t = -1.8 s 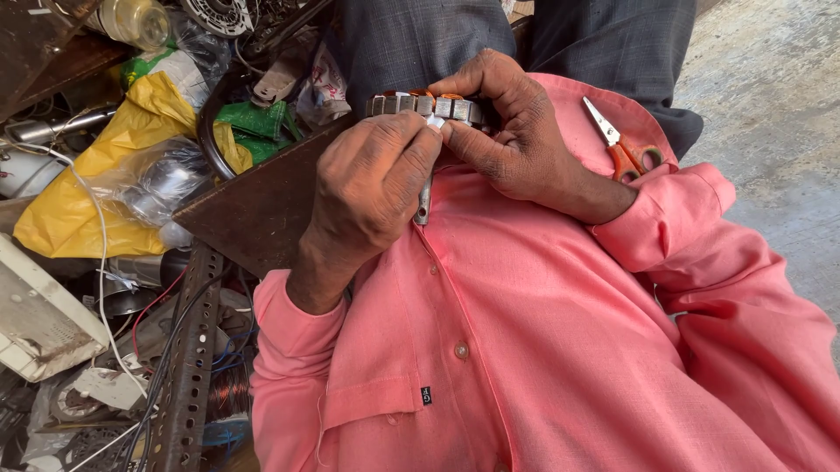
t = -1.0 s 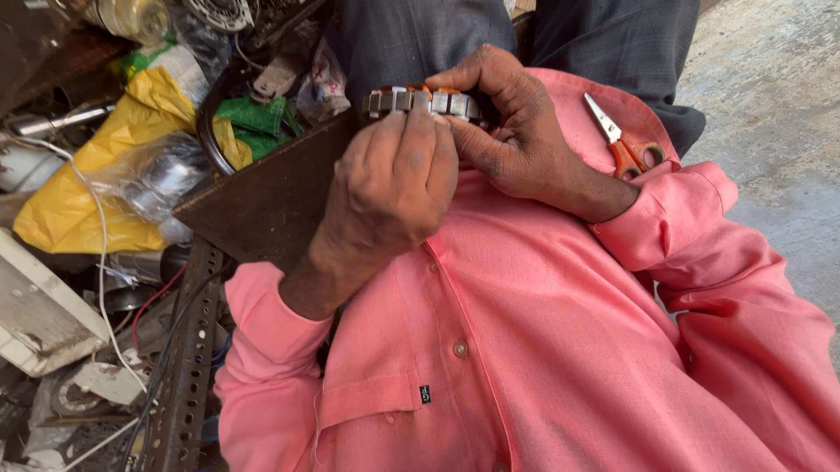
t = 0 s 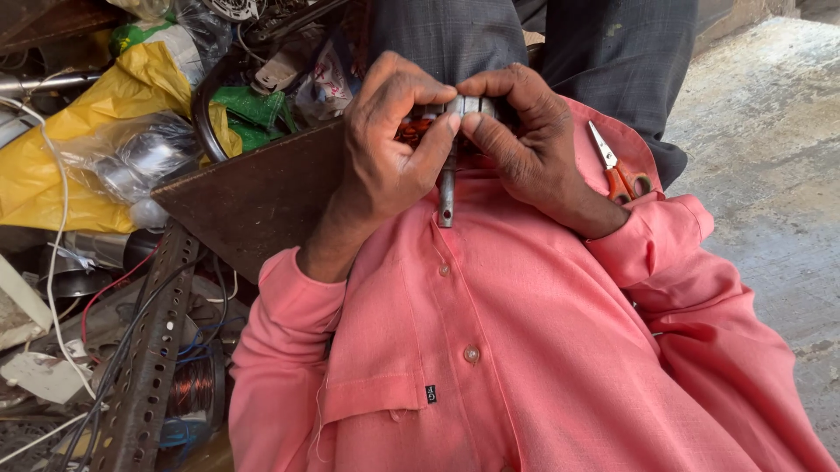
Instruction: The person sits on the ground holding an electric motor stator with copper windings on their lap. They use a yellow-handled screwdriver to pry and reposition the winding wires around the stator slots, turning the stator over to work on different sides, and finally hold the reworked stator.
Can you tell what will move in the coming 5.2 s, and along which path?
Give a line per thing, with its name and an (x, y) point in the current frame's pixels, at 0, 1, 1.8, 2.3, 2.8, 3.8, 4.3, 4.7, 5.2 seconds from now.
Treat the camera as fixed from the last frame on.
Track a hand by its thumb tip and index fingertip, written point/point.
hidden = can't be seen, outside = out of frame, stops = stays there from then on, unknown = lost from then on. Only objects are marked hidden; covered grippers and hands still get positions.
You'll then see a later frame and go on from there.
motor stator with copper windings: (453, 118) (502, 181) (495, 162) (490, 154) (513, 141) outside (708, 17) (646, 58) (538, 60)
left hand: (454, 113)/(446, 96) (521, 265)/(544, 230) (493, 173)/(514, 128) (489, 172)/(515, 159) (503, 154)/(516, 133) outside (685, 63)/outside (635, 72)/outside (560, 92)/(588, 54)
right hand: (468, 124)/(467, 97) (564, 268)/(581, 211) (515, 197)/(524, 148) (517, 194)/(526, 148) (530, 174)/(533, 131) (708, 19)/outside (718, 62)/(725, 12) (651, 110)/(680, 54) (535, 96)/(551, 54)

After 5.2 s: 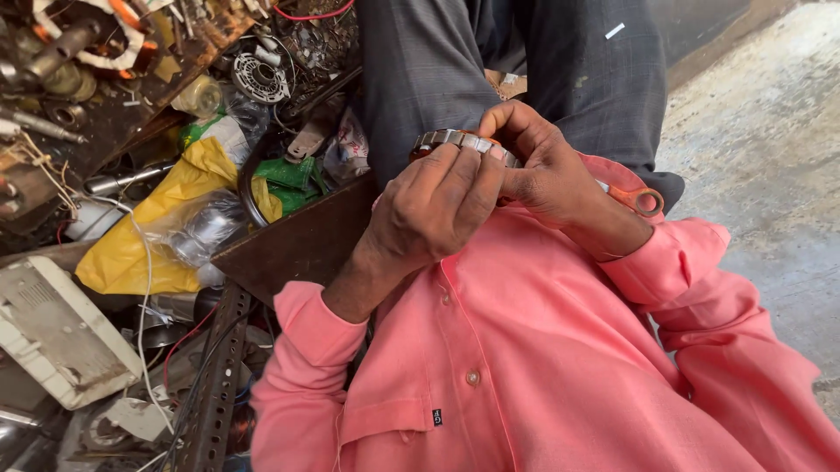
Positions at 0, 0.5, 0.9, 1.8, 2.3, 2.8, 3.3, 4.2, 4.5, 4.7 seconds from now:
motor stator with copper windings: (466, 148) (451, 167) (458, 154) (474, 170) (440, 192) (430, 172) (432, 162) (441, 180) (442, 182) (445, 196)
yellow-handled screwdriver: hidden hidden hidden hidden hidden hidden (375, 131) (392, 134) (377, 124) (396, 133)
left hand: (485, 174)/(493, 148) (471, 197)/(470, 193) (470, 188)/(479, 174) (437, 186)/(435, 184) unknown
right hand: (476, 172)/(484, 135) (470, 190)/(475, 153) (477, 176)/(479, 137) (481, 178)/(488, 136) (470, 204)/(460, 179) (459, 207)/(443, 180) (453, 199)/(435, 175) (453, 212)/(440, 186) (456, 215)/(442, 192) (450, 224)/(440, 200)

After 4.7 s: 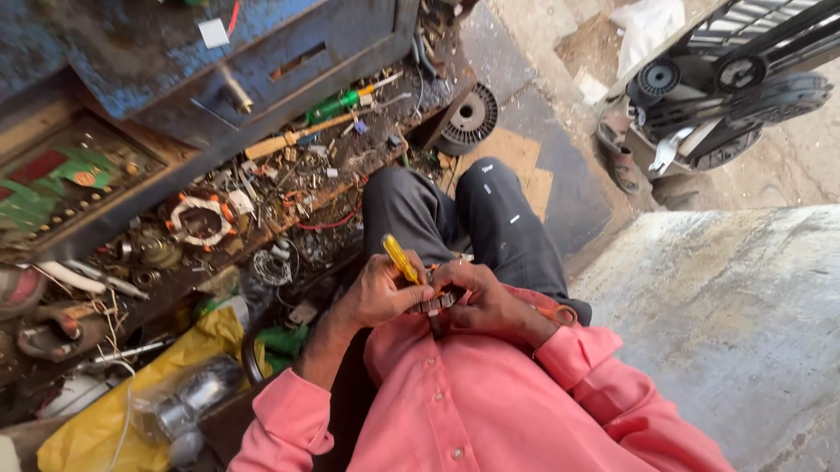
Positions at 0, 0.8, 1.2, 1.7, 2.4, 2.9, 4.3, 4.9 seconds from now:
motor stator with copper windings: (438, 295) (440, 265) (443, 258) (437, 267) (514, 398) (504, 400) (496, 362) (493, 355)
yellow-handled screwdriver: (404, 262) (438, 324) (436, 322) (128, 149) (315, 325) (415, 420) (477, 434) (457, 424)
left hand: (429, 294)/(421, 287) (444, 292)/(446, 275) (451, 282)/(445, 283) (92, 105)/(103, 106) (122, 104)/(122, 113) (462, 387)/(459, 374) (498, 392)/(496, 371) (487, 376)/(484, 359)
right hand: (443, 316)/(435, 297) (440, 273)/(436, 249) (441, 267)/(439, 243) (439, 270)/(444, 247) (525, 395)/(496, 364) (509, 419)/(475, 384) (507, 393)/(477, 362) (502, 385)/(477, 353)

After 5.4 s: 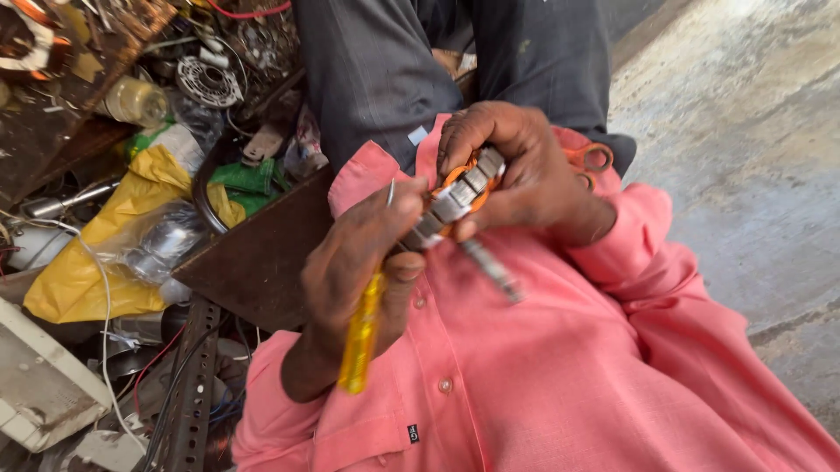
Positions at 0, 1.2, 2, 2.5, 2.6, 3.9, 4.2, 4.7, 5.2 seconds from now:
motor stator with copper windings: (449, 205) (432, 247) (434, 242) (428, 235) (425, 234) (429, 230) (423, 239) (433, 243) (431, 237)
yellow-handled screwdriver: (366, 312) (377, 327) (373, 344) (374, 339) (374, 340) (355, 297) (424, 369) (386, 329) (382, 315)
left hand: (423, 252)/(407, 211) (418, 275)/(378, 237) (432, 278)/(432, 262) (426, 266)/(426, 252) (427, 266)/(427, 251) (421, 260)/(420, 240) (443, 282)/(449, 260) (428, 267)/(431, 259) (428, 256)/(426, 246)
right hand: (458, 241)/(451, 181) (463, 267)/(453, 229) (448, 271)/(434, 228) (442, 262)/(425, 221) (441, 262)/(423, 221) (440, 263)/(425, 219) (445, 263)/(430, 220) (440, 259)/(428, 220) (435, 257)/(425, 214)

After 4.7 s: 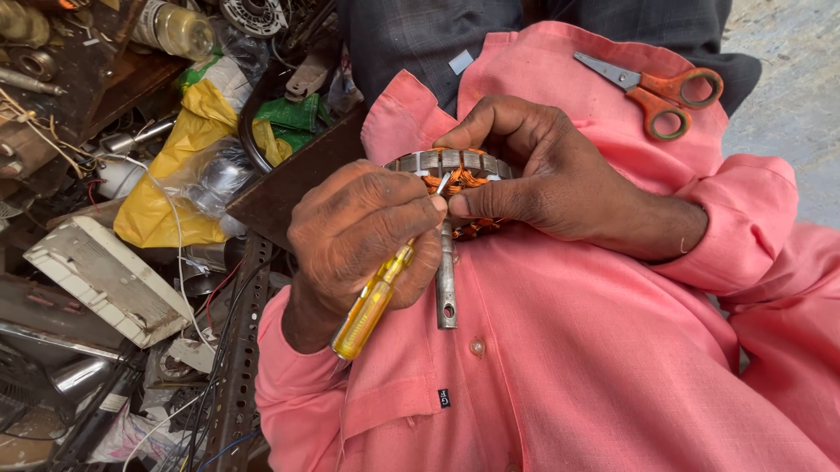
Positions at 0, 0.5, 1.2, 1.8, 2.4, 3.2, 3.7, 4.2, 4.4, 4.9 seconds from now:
motor stator with copper windings: (450, 187) (449, 179) (442, 178) (446, 178) (446, 180) (453, 181) (452, 182) (464, 203) (475, 218) (470, 210)
yellow-handled screwdriver: (381, 286) (377, 271) (361, 268) (358, 256) (332, 215) (354, 243) (399, 259) (415, 249) (418, 242) (399, 223)
left hand: (439, 217)/(436, 207) (438, 203)/(432, 191) (431, 197)/(416, 191) (429, 202)/(428, 188) (421, 174)/(406, 161) (430, 199)/(427, 184) (436, 197)/(436, 177) (444, 191)/(442, 189) (451, 188)/(450, 187) (444, 177)/(428, 172)

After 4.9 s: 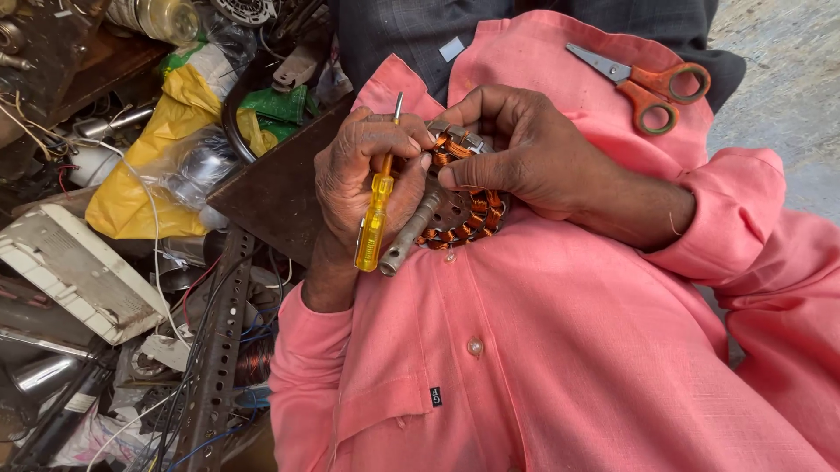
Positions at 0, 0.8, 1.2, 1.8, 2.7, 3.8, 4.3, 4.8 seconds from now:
motor stator with copper windings: (454, 189) (448, 54) outside outside outside outside outside outside
yellow-handled screwdriver: (378, 199) (342, 61) outside outside outside outside outside outside
left hand: (428, 154)/(410, 144) (408, 20)/outside outside outside outside outside outside outside
right hand: (448, 180)/(439, 132) (432, 38)/outside outside outside outside outside outside outside

